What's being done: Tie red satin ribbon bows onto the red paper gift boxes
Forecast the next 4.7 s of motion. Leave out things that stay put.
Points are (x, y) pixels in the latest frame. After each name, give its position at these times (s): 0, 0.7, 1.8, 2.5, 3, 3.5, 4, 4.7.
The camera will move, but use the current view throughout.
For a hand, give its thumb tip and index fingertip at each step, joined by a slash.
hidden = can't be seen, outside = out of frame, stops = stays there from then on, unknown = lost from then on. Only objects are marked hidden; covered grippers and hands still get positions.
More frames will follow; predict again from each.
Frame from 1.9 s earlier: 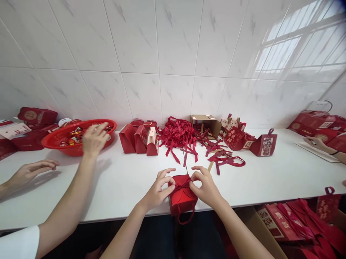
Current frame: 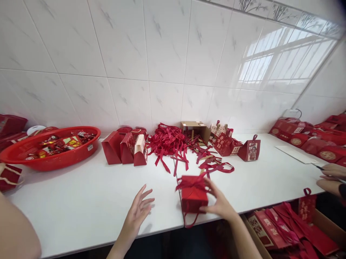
red gift box with ribbon bow: (194, 194) (245, 157) stops
gift box with cartoon couple: (140, 150) (140, 150) (140, 150) (142, 161) (145, 182) (150, 187) (157, 191) (157, 203)
red satin ribbon: (219, 167) (219, 167) hidden hidden (179, 106) (188, 129) stops
small red and gold charm: hidden hidden hidden hidden hidden (173, 159) (177, 164) (176, 249)
left hand: (149, 202)/(146, 187) (153, 207)/(155, 203) (148, 193)/(147, 189) (136, 157)/(120, 150) (134, 175)/(115, 169) (140, 185)/(127, 176) (146, 189)/(132, 178) outside/(172, 254)
right hand: (202, 206)/(205, 177) (208, 181)/(209, 173) unknown

